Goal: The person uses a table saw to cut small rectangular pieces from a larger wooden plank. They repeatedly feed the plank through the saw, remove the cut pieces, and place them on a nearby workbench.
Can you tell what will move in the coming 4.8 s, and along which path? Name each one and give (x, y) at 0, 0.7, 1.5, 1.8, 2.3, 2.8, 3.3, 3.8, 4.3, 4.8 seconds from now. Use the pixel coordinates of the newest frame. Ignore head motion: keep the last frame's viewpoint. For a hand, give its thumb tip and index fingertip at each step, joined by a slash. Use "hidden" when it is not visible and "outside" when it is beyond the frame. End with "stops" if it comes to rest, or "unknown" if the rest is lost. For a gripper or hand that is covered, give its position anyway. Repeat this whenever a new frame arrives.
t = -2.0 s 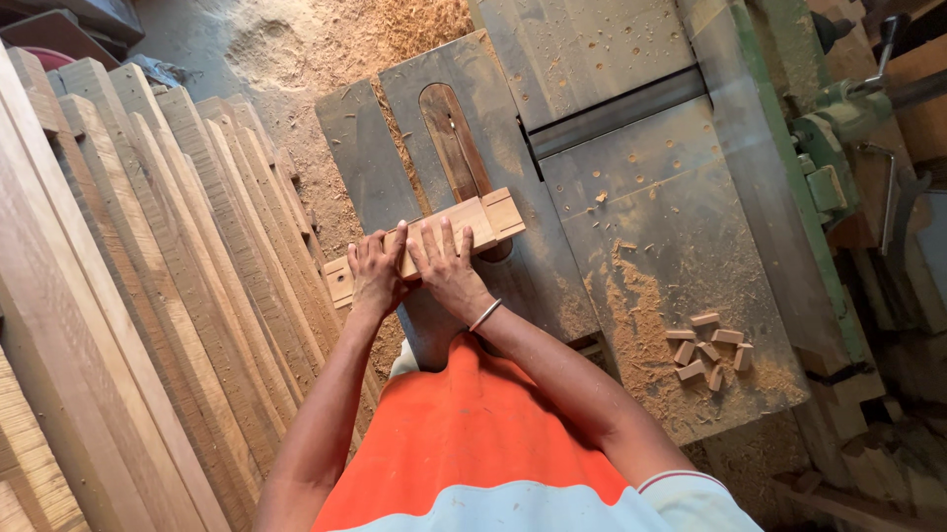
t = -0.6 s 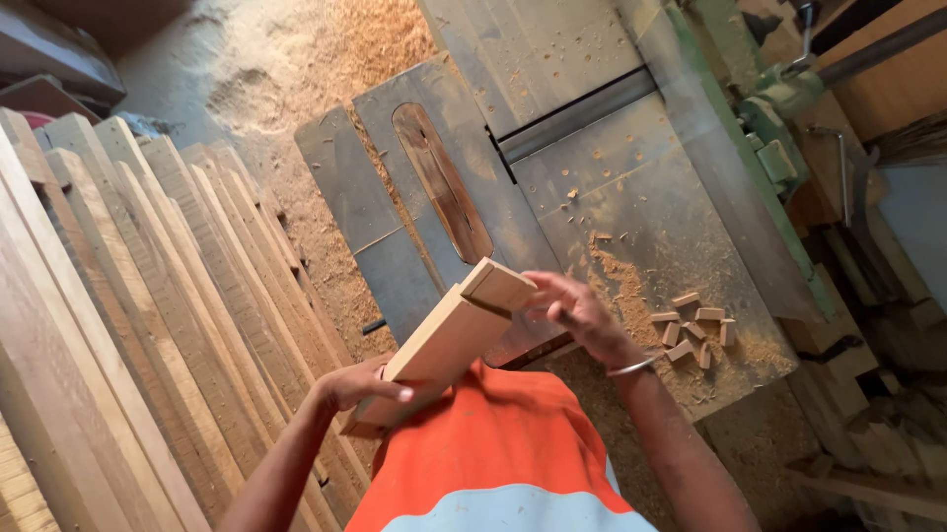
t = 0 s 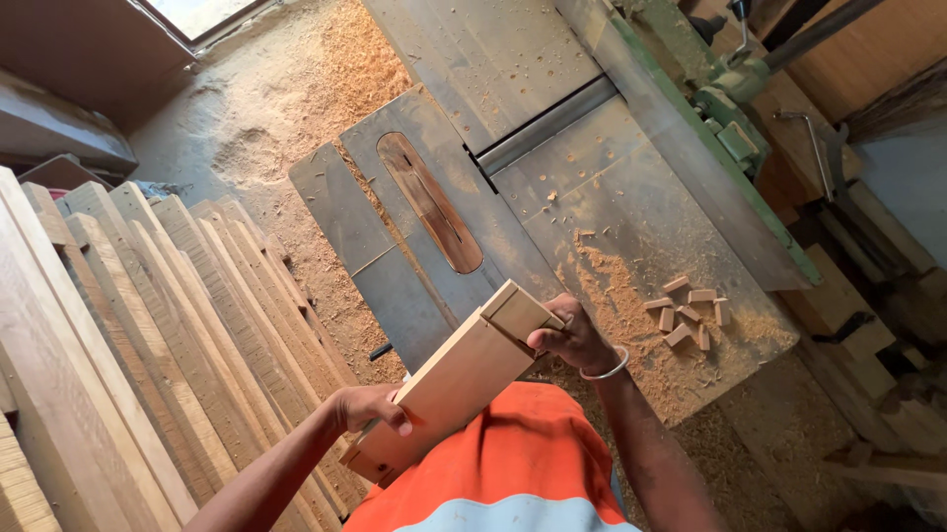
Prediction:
pale tenoned wooden plank with a dark knot: (451, 383) (448, 378) (475, 406) (482, 410) (414, 371) (430, 360) (423, 325) (410, 291) (407, 287) (402, 278)
small rectangular wood offcut: hidden (553, 317) hidden hidden (661, 306) (672, 292) stops
left hand: (403, 429)/(439, 405) (400, 420)/(436, 405) (404, 471)/(433, 425) (420, 473)/(457, 422) (380, 416)/(401, 401) (395, 376)/(420, 381) (430, 365)/(407, 312) (404, 318)/(391, 277) (399, 315)/(386, 271) (394, 303)/(383, 262)
right hand: (532, 340)/(538, 336) (532, 329)/(549, 332) (535, 380)/(527, 364) (565, 377)/(543, 367) (660, 294)/(657, 304) (444, 361)/(418, 332) (427, 329)/(416, 306) (411, 295)/(399, 271) (408, 288)/(393, 264) (403, 279)/(388, 255)

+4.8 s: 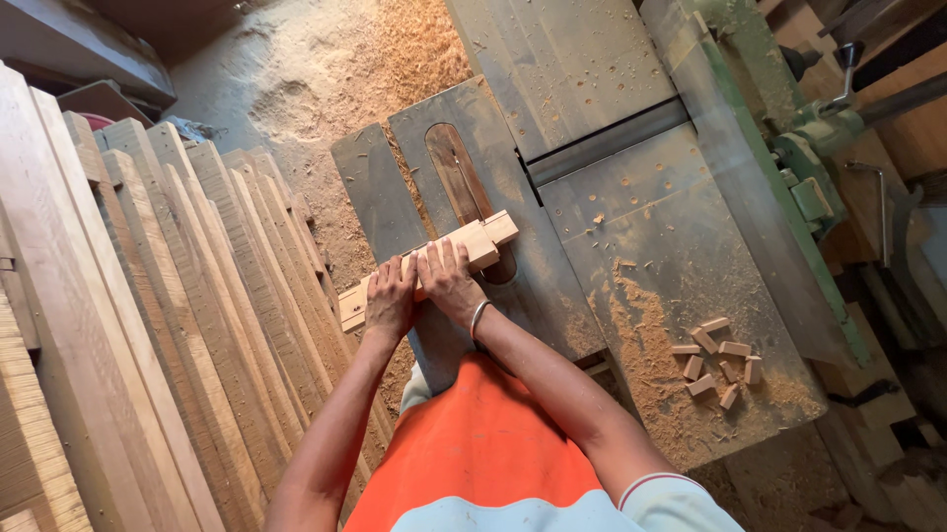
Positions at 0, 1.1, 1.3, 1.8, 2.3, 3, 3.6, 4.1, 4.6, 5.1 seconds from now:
pale tenoned wooden plank with a dark knot: (428, 272) (445, 389) (447, 417) (433, 387) (407, 297) (459, 340) (445, 290) (437, 276) stops
small rectangular wood offcut: hidden hidden (575, 390) (703, 323) stops
left hand: (415, 294)/(412, 252) (411, 400)/(430, 378) (411, 428)/(434, 405) (409, 399)/(432, 390) (448, 330)/(456, 311) (438, 390)/(430, 332) (420, 309)/(424, 276) (412, 295)/(416, 262) stops
right hand: (429, 274)/(417, 247) (572, 363)/(549, 361) (560, 391)/(559, 391) (706, 315)/(687, 328) (456, 396)/(465, 335) (475, 355)/(441, 319) (447, 299)/(434, 272) (439, 284)/(427, 257) stops

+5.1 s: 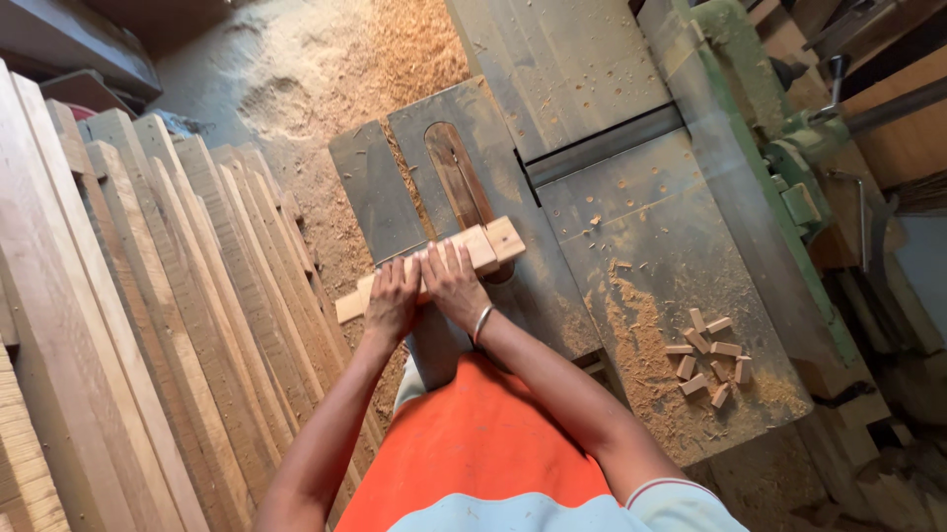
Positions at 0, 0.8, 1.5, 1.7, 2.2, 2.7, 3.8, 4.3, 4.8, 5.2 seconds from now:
pale tenoned wooden plank with a dark knot: (432, 270) (461, 376) (438, 331) (445, 320) (410, 349) (452, 333) (436, 277) (436, 272) stops
small rectangular wood offcut: hidden (571, 348) (655, 305) (622, 246) stops
left hand: (412, 292)/(414, 255) (423, 400)/(436, 376) (425, 353)/(430, 338) (430, 342)/(431, 331) (398, 366)/(408, 360) (438, 350)/(431, 300) (424, 322)/(405, 260) (427, 313)/(407, 259) (423, 299)/(406, 248) (424, 312)/(404, 250)
right hand: (433, 277)/(421, 249) (564, 347)/(554, 354) (622, 313)/(668, 297) (522, 330)/(557, 290) (463, 377)/(458, 331) (456, 359)/(438, 318) (433, 285)/(415, 258) (433, 282)/(410, 254) stops

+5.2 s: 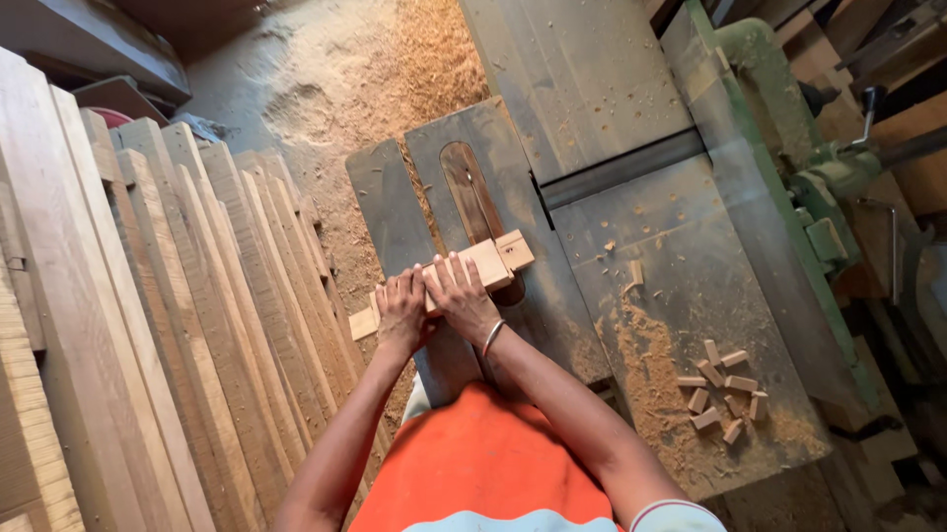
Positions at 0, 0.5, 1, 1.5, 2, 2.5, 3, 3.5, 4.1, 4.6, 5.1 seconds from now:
pale tenoned wooden plank with a dark knot: (444, 284) (443, 282) (442, 278) (440, 374) (453, 439) (456, 437) (466, 443) (457, 418) (612, 406) (611, 448) (628, 470)
small rectangular wood offcut: hidden hidden hidden hidden (574, 388) (565, 391) (584, 406) hidden hidden hidden (584, 316)
left hand: (434, 327)/(416, 265) (433, 328)/(414, 264) (433, 323)/(413, 260) (421, 391)/(436, 369) (405, 452)/(439, 423) (408, 453)/(446, 416) (411, 460)/(452, 427) (419, 429)/(441, 398) (590, 466)/(568, 384) (580, 459)/(571, 464) (568, 404)/(559, 374)
right hand: (440, 293)/(426, 266) (439, 293)/(423, 263) (438, 286)/(422, 259) (538, 332)/(550, 309) (558, 401)/(550, 401) (579, 379)/(567, 395) (561, 440)/(561, 416) (599, 374)/(575, 388) (596, 423)/(593, 399) (613, 451)/(616, 441) (634, 462)/(626, 462)

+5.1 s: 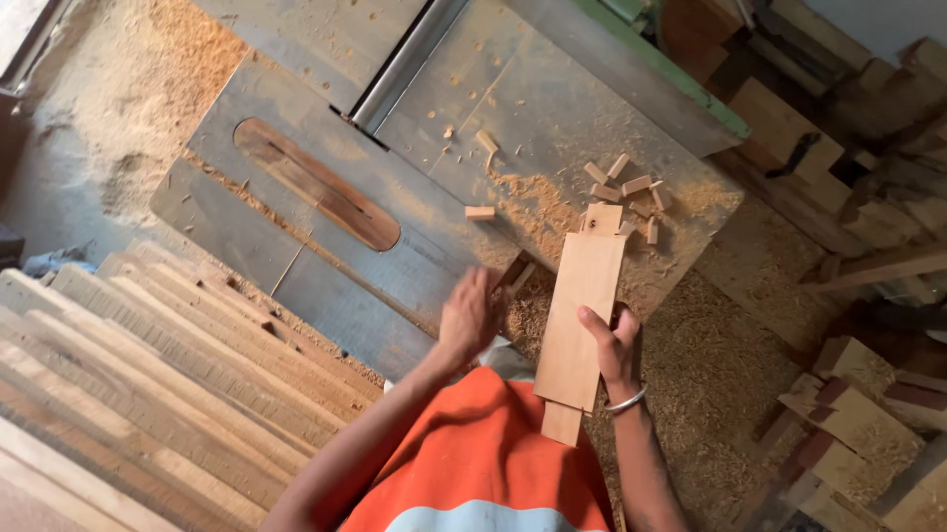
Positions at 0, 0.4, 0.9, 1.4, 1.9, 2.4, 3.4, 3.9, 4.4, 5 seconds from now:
pale tenoned wooden plank with a dark knot: (579, 322) (598, 346) (615, 364) (550, 290) outside outside outside outside hidden hidden
darker-grained tenoned wooden plank: hidden hidden hidden hidden hidden outside outside outside outside (390, 343)
small rectangular wood offcut: (487, 140) (487, 140) (599, 164) hidden hidden hidden hidden hidden hidden hidden
small rectangular wood offcut: (479, 213) (469, 169) (579, 168) hidden hidden hidden hidden hidden hidden hidden
left hand: (510, 298)/(491, 277) (486, 177)/(480, 166) (589, 173)/(590, 152) (465, 292)/(470, 288) outside outside outside outside (422, 531)/outside (421, 339)/(380, 296)
right hand: (583, 312)/(583, 316) (603, 334)/(606, 330) (623, 354)/(623, 359) (560, 285)/(554, 261) (394, 527)/(324, 494) outside outside outside (422, 474)/(431, 469) (431, 333)/(407, 307)

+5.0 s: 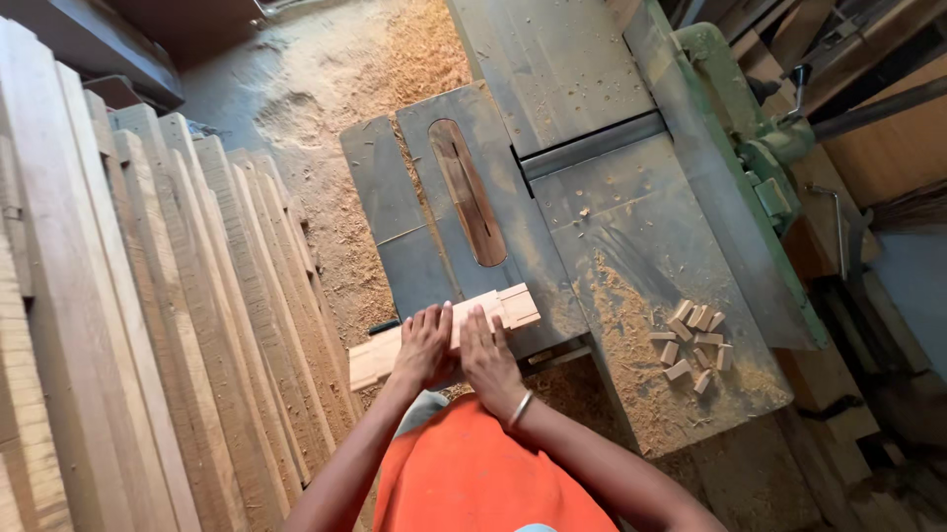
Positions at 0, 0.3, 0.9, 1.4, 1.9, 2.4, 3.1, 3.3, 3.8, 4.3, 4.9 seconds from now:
darker-grained tenoned wooden plank: (444, 337) (439, 302) (432, 267) (430, 260) (430, 254) (426, 247) (454, 313) (451, 335) (453, 374) (451, 371) (453, 325)
small rectangular wood offcut: hidden hidden hidden hidden hidden hidden hidden hidden (563, 344) (642, 321) (677, 329)
left hand: (450, 357)/(444, 301) (445, 330)/(437, 277) (436, 286)/(431, 244) (430, 283)/(426, 238) (427, 274)/(425, 233) (425, 272)/(422, 227) (458, 340)/(451, 330) (444, 339)/(454, 345) (436, 368)/(451, 363) (452, 350)/(463, 365) (449, 318)/(452, 294)
right hand: (468, 356)/(463, 321) (454, 314)/(452, 283) (446, 281)/(442, 253) (441, 276)/(437, 248) (439, 270)/(435, 242) (435, 265)/(430, 235) (457, 313)/(454, 291) (507, 310)/(510, 293) (544, 343)/(545, 353) (628, 312)/(642, 322) (458, 321)/(446, 290)

